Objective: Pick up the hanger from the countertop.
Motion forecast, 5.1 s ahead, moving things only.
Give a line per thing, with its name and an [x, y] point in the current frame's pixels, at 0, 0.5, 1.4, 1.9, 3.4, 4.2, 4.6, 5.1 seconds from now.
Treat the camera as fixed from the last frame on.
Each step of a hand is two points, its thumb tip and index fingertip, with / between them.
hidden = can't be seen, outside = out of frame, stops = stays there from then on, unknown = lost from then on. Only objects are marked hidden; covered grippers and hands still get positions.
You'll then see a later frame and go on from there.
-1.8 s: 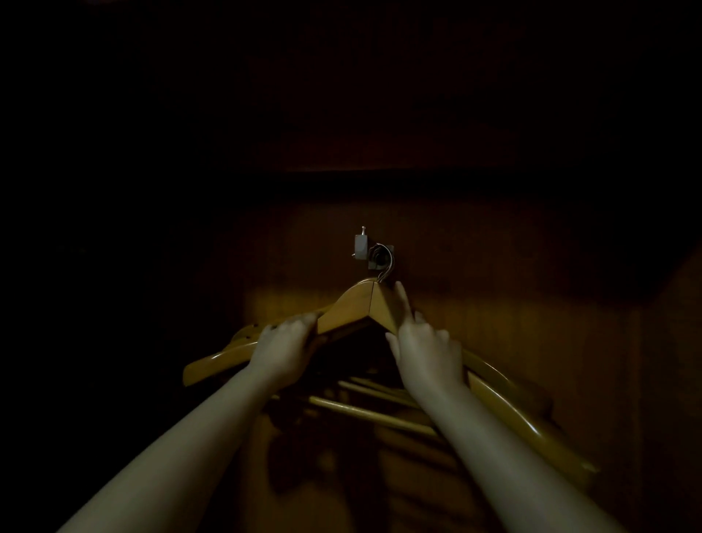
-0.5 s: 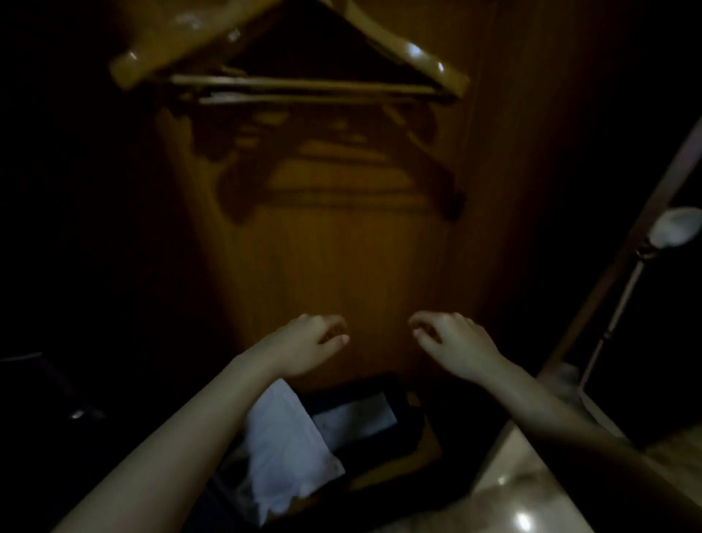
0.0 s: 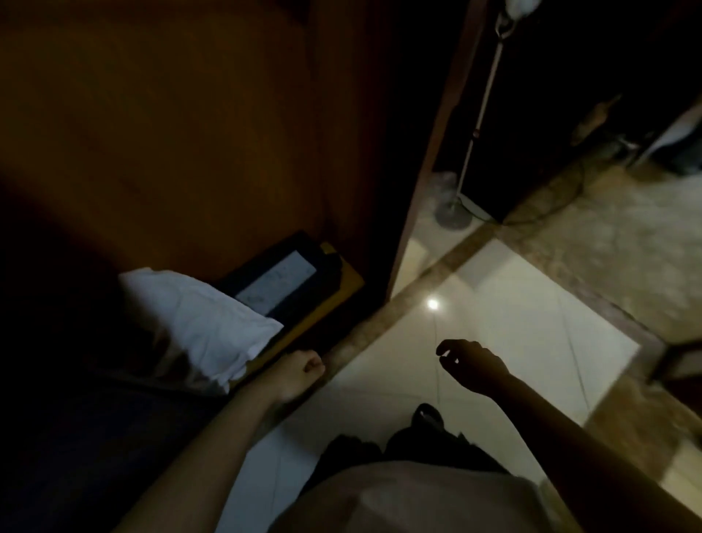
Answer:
left hand: [322, 366]/[321, 374] [396, 449]/[390, 457] [500, 343]/[490, 349] [609, 230]/[599, 239] outside/[698, 137] outside outside outside
right hand: [440, 355]/[436, 353] [576, 521]/[569, 523] [654, 344]/[641, 346] outside/[697, 350] outside outside outside outside

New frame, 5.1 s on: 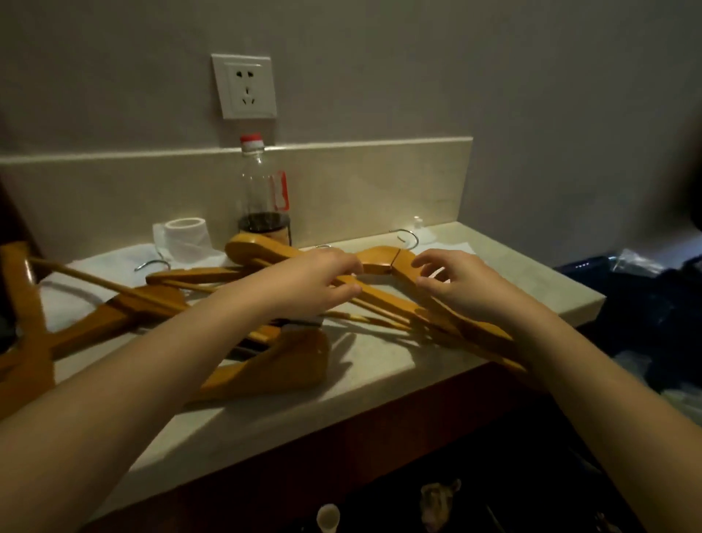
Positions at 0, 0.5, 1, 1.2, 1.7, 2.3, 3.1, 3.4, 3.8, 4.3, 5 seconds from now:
wooden hanger with rounded top: [393, 269] [392, 266] [391, 256] [402, 236] [410, 217] [312, 327] [243, 315] [248, 311] [271, 335] [297, 529] outside
slim notched wooden hanger: [356, 299] [356, 299] [356, 299] [356, 299] [356, 299] [345, 288] [330, 275] [339, 256] [378, 223] [458, 284] outside
left hand: [365, 284]/[373, 270] [361, 275]/[353, 251] [363, 270]/[354, 241] [366, 259]/[353, 221] [392, 227]/[372, 204] [303, 336]/[286, 370] [237, 306]/[219, 354] [239, 303]/[223, 348] [259, 334]/[241, 378] outside outside
right hand: [412, 274]/[404, 261] [395, 280]/[401, 257] [399, 269]/[400, 232] [409, 252]/[411, 218] [415, 243]/[447, 159] [343, 334]/[321, 298] [336, 292]/[345, 276] [345, 274]/[351, 265] [388, 250]/[392, 235] [464, 351]/[461, 321] outside

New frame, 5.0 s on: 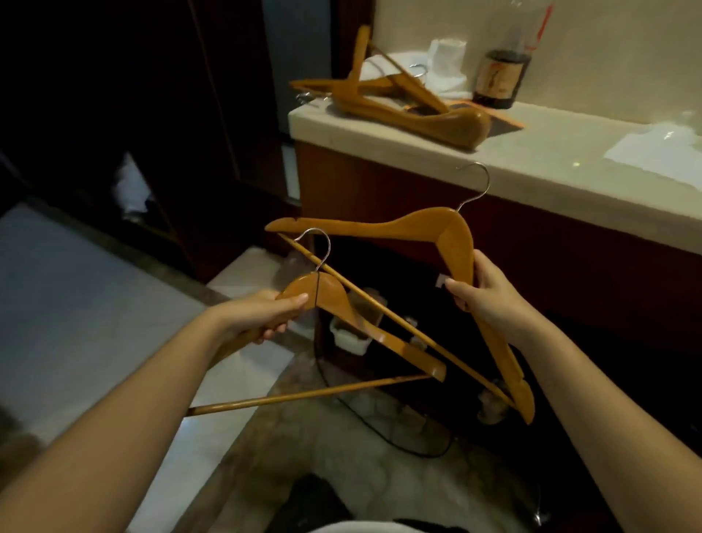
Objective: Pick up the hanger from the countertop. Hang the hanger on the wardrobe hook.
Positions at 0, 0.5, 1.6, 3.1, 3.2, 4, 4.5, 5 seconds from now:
wooden hanger with rounded top: [318, 299] [193, 479] [126, 453] hidden outside outside outside outside
slim notched wooden hanger: [444, 233] [304, 351] [290, 347] [142, 241] [122, 230] [71, 200] [58, 191] [50, 140]
left hand: [310, 293]/[301, 317] [208, 485]/[198, 520] [140, 455]/[133, 463] unknown
right hand: [443, 277]/[443, 255] [316, 376]/[314, 370] [298, 350]/[305, 356] [142, 240]/[149, 247] [128, 231]/[133, 236] [72, 201]/[82, 206] [56, 190]/[67, 193] [50, 144]/[58, 145]

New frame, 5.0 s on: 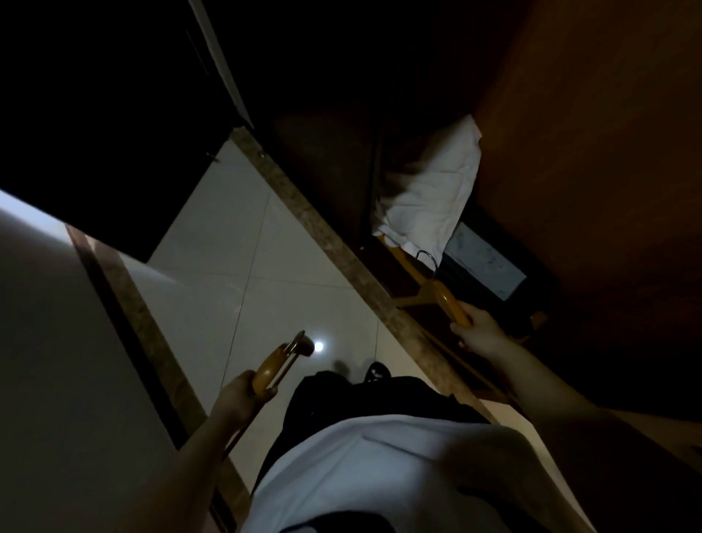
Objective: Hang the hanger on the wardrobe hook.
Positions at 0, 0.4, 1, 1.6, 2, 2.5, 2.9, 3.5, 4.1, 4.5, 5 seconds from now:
wooden hanger with rounded top: [271, 370] [318, 237] [424, 12] outside hidden hidden hidden hidden hidden hidden hidden
slim notched wooden hanger: [439, 297] [475, 254] [618, 111] outside hidden hidden hidden hidden hidden hidden hidden
left hand: [276, 388]/[264, 385] [321, 255]/[310, 253] [409, 48]/[391, 55] outside outside unknown
right hand: [453, 324]/[447, 303] [482, 284]/[492, 284] [611, 161]/[605, 186] outside unknown

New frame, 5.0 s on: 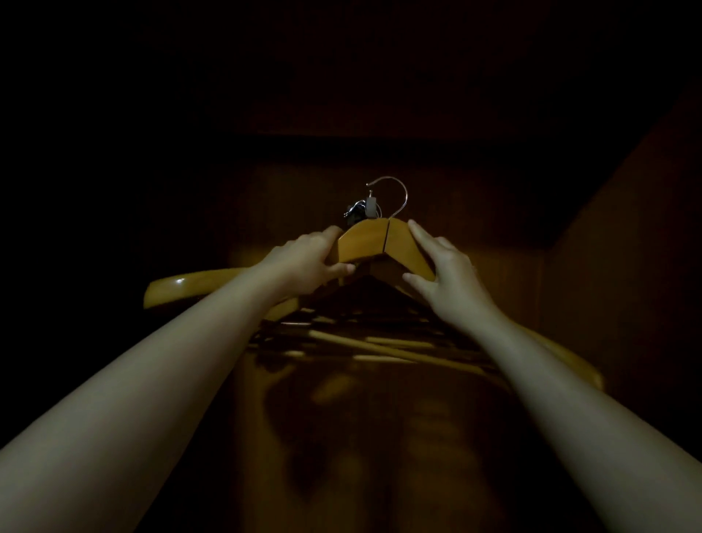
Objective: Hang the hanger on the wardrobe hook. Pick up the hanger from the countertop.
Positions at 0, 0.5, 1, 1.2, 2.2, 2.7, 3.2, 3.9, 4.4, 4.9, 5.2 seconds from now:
wooden hanger with rounded top: [384, 244] [366, 267] [364, 263] [367, 264] [352, 282] hidden hidden hidden hidden hidden hidden
left hand: [353, 264]/[345, 232] [341, 296]/[334, 248] [332, 280]/[327, 252] [334, 279]/[326, 252] [374, 483]/[385, 440] outside unknown
right hand: [403, 273]/[412, 213] [386, 288]/[393, 234] [380, 287]/[388, 243] [382, 282]/[390, 236] [417, 469]/[415, 438] outside unknown

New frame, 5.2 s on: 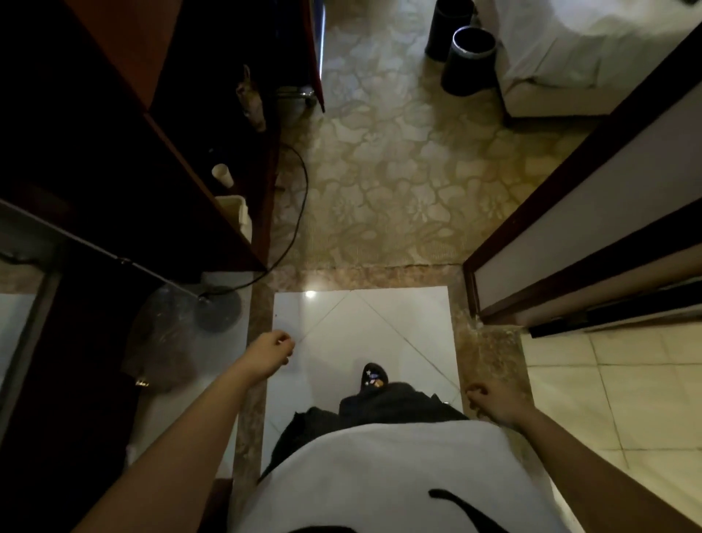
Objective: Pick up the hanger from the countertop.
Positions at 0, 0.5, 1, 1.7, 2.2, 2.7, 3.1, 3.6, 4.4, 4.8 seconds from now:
left hand: [292, 341]/[295, 347] [274, 294]/[277, 300] [281, 171]/[284, 179] [300, 20]/[301, 31] outside outside outside outside outside outside
right hand: [473, 392]/[467, 397] [400, 191]/[395, 196] [399, 150]/[397, 160] outside/[333, 14] outside outside outside outside outside outside

